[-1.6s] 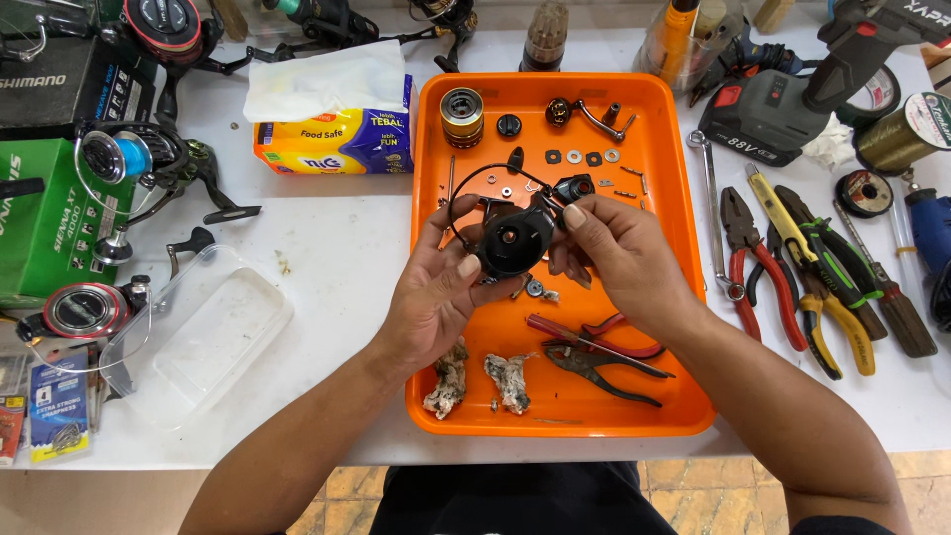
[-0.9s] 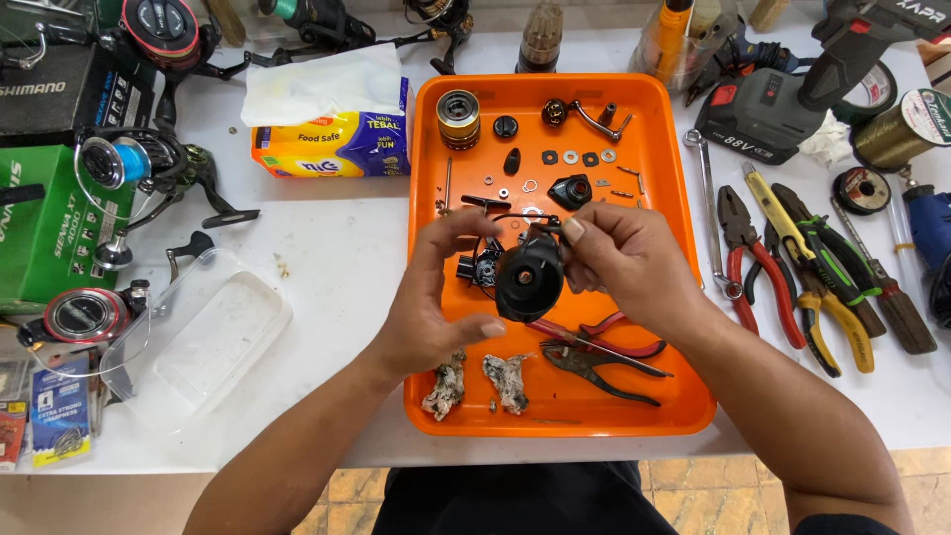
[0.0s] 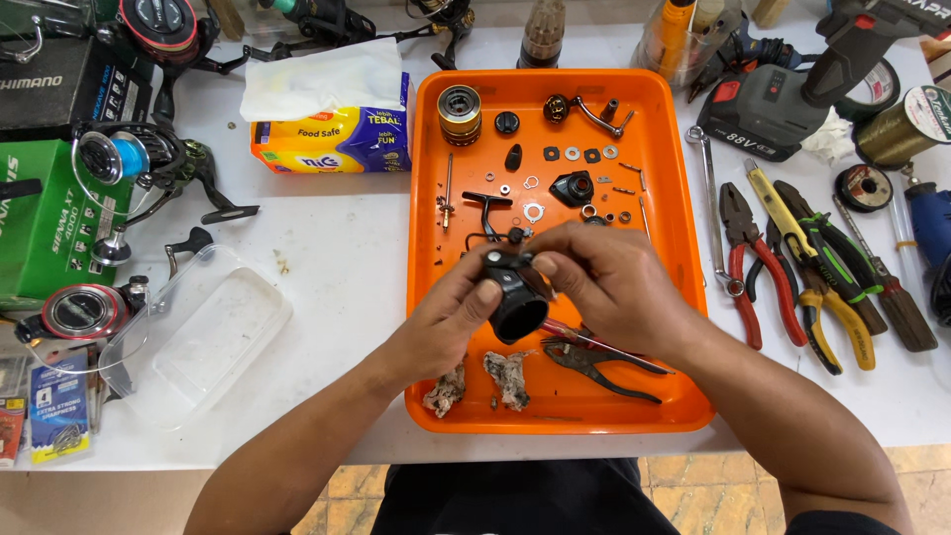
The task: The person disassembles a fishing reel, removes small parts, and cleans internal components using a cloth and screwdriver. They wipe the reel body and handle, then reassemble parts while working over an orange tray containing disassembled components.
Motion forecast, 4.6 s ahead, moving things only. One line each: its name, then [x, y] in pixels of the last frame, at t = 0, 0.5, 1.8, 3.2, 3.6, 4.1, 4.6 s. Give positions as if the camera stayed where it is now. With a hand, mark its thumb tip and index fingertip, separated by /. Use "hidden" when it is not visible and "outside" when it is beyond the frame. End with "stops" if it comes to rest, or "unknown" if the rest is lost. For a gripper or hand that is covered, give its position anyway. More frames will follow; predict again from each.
black reel rotor with bail wire: [514, 297] [437, 247] [406, 236] [453, 252] [458, 259] [470, 257] [457, 249]
crumpled whitish cleaning cloth: [507, 379] [507, 379] [501, 385] [468, 305] [482, 310] [489, 320] [499, 289]
left hand: [488, 282]/[522, 252] [388, 207]/[456, 196] [338, 204]/[420, 187] [456, 262]/[463, 219] [482, 277]/[466, 229] [493, 283]/[473, 230] [450, 251]/[459, 218]
right hand: [540, 244]/[524, 246] [568, 267]/[558, 257] [507, 365]/[487, 362] [511, 276]/[483, 275] [508, 310]/[482, 279] [492, 325]/[483, 288] [515, 289]/[487, 279]

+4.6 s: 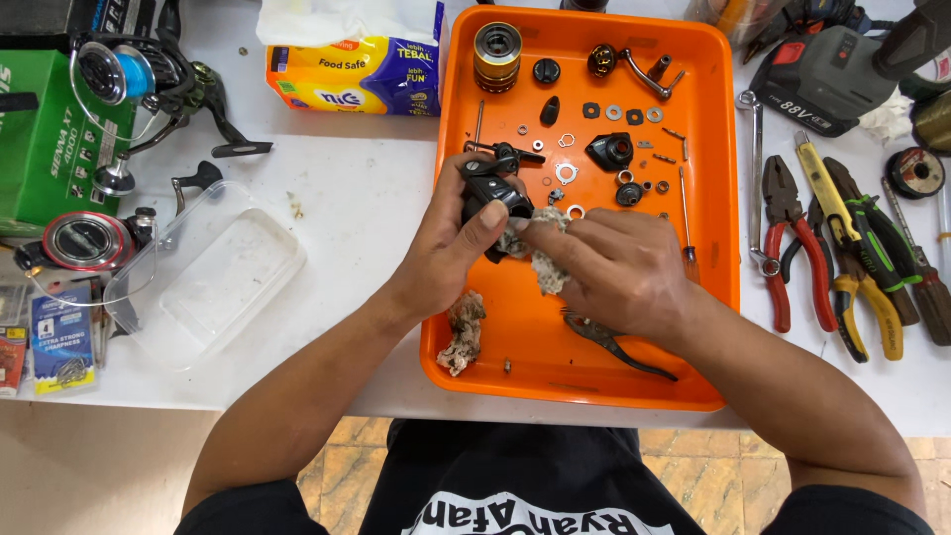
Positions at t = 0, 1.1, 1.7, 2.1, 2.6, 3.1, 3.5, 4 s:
black reel rotor with bail wire: [493, 201] [506, 222] [503, 212] [481, 216] [499, 212] stops
crumpled whitish cleaning cloth: [541, 247] [543, 245] [538, 268] [551, 246] [540, 234] [529, 224] [524, 244] [549, 230]
left hand: [487, 202]/[497, 167] [507, 197]/[524, 187] [516, 228]/[509, 182] [446, 193]/[485, 168] [489, 222]/[492, 178] [506, 231]/[488, 175] [513, 242]/[497, 182] [476, 187]/[491, 172]
right hand: [551, 249]/[524, 235] [546, 246]/[532, 244] [534, 280]/[499, 239] [533, 257]/[522, 224] [540, 254]/[545, 239] [546, 285]/[495, 239] [531, 316]/[490, 256] [549, 243]/[539, 207]

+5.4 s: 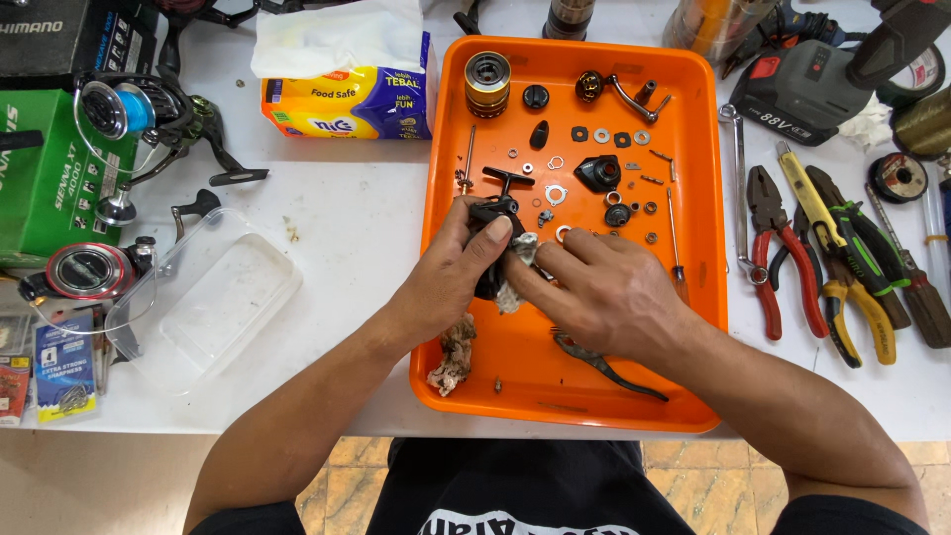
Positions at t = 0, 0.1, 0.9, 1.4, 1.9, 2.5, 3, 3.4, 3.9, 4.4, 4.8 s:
black reel rotor with bail wire: [490, 238] [491, 238] [490, 241] [484, 229] [474, 225] [495, 246] [482, 235] [483, 233] [476, 228] [472, 228] [484, 227]
crumpled whitish cleaning cloth: [516, 270] [516, 268] [515, 264] [508, 281] [541, 233] [543, 250] [532, 251] [527, 259] [516, 254] [502, 259] [502, 276]
left hand: [499, 223]/[504, 225] [500, 223]/[505, 225] [496, 221]/[498, 228] [499, 239]/[488, 208] [460, 245]/[458, 185] [522, 293]/[485, 220] [503, 273]/[469, 210] [518, 271]/[476, 206] [509, 266]/[466, 200] [501, 264]/[465, 203] [496, 243]/[483, 206]
right hand: [543, 267]/[508, 263] [539, 272]/[506, 253] [549, 278]/[507, 251] [524, 301]/[492, 267] [529, 266]/[518, 249] [518, 278]/[517, 260] [526, 257]/[521, 257] [516, 279]/[510, 253] [545, 300]/[483, 244] [512, 317]/[473, 258] [525, 274]/[501, 255]

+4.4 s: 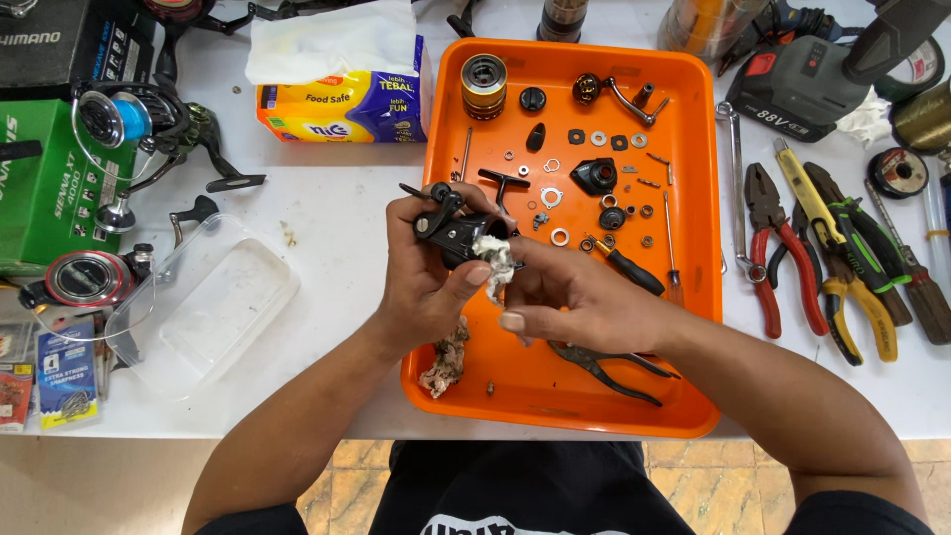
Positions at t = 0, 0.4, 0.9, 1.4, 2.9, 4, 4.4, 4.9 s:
black reel rotor with bail wire: [464, 232] [476, 230] [463, 242] [460, 259] [484, 272] [470, 271] [483, 271] [502, 233]
crumpled whitish cleaning cloth: [495, 262] [496, 279] [565, 223] [563, 244] [518, 279] [519, 285] [540, 246] [566, 230]
left hand: [492, 267]/[456, 207] [488, 246]/[475, 209] [445, 213]/[466, 195] [440, 240]/[471, 208] [521, 297]/[487, 237] [468, 274]/[473, 242] [468, 309]/[467, 237] [481, 245]/[497, 192]
right hand: [506, 320]/[466, 261] [519, 276]/[494, 258] [569, 238]/[578, 232] [569, 255]/[568, 204] [546, 274]/[499, 266] [513, 308]/[510, 302] [534, 243]/[531, 268] [562, 213]/[541, 228]

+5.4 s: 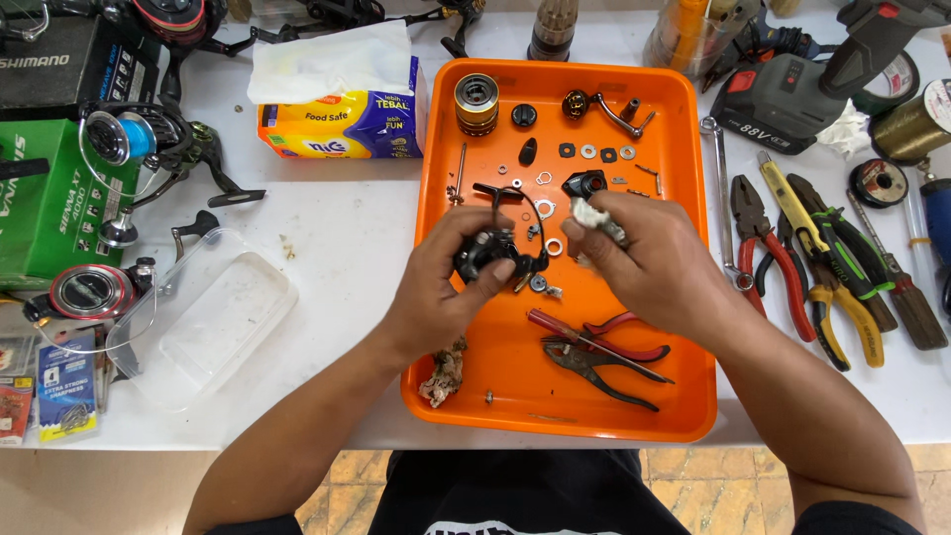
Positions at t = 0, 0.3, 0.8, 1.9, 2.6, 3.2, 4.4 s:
black reel rotor with bail wire: [490, 257] [497, 281] [498, 273] [491, 248] [492, 260] [500, 269] [495, 269]
crumpled whitish cleaning cloth: [597, 221] [530, 312] [531, 290] [600, 222] [584, 278] [588, 268] [585, 269]
left hand: [513, 263]/[507, 219] [515, 286]/[517, 248] [505, 275]/[516, 244] [481, 273]/[481, 194] [495, 304]/[496, 220] [487, 285]/[513, 232] [487, 281]/[503, 227]
right hand: [565, 218]/[580, 247] [504, 315]/[523, 291] [546, 295]/[546, 279] [558, 241]/[545, 198] [557, 289]/[537, 263] [558, 261]/[538, 240] [563, 240]/[539, 239]

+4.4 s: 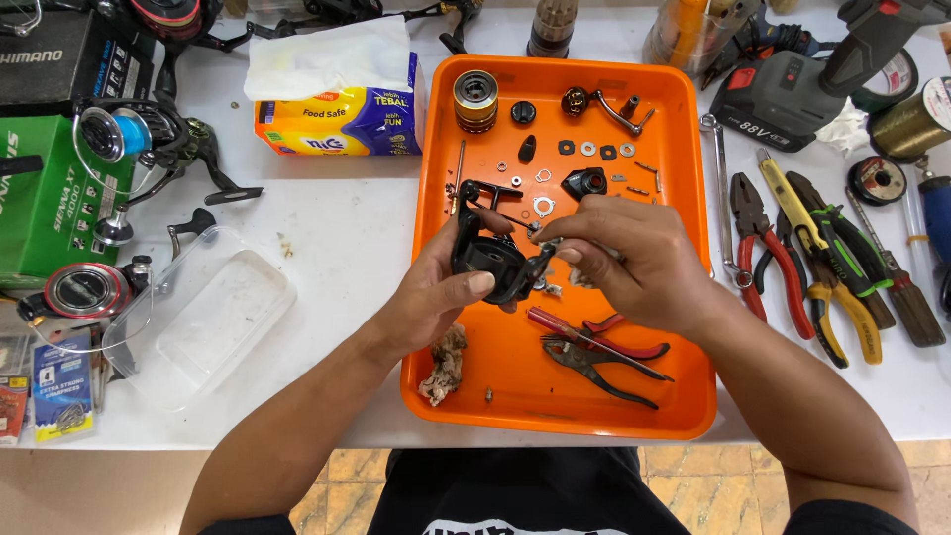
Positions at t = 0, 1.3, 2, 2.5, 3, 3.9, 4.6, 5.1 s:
black reel rotor with bail wire: [495, 267] [435, 205] [444, 204] [446, 205] [445, 205] [449, 206] [445, 222] [445, 229]
crumpled whitish cleaning cloth: [585, 267] [587, 310] stops
dark-handled screwdriver: [877, 308] [877, 308] [877, 308] [877, 308] [877, 308] [877, 308] [854, 292] [824, 274]
screwdriver with reddish-brown handle: [902, 285] [902, 285] [902, 285] [902, 285] [902, 285] [886, 229] [846, 224] [846, 224]
left hand: [487, 279]/[503, 225] [453, 208]/[429, 177] [465, 211]/[431, 181] [465, 212]/[436, 182] [464, 211]/[435, 183] [468, 214]/[439, 185] [432, 236]/[455, 190] [450, 248]/[453, 201]
right hand: [564, 239]/[540, 237] [740, 157]/[738, 150] [837, 200]/[834, 200] [793, 213]/[826, 205] [902, 203]/[903, 222] [852, 208]/[872, 195] [857, 308]/[876, 296] [836, 299]/[827, 252]

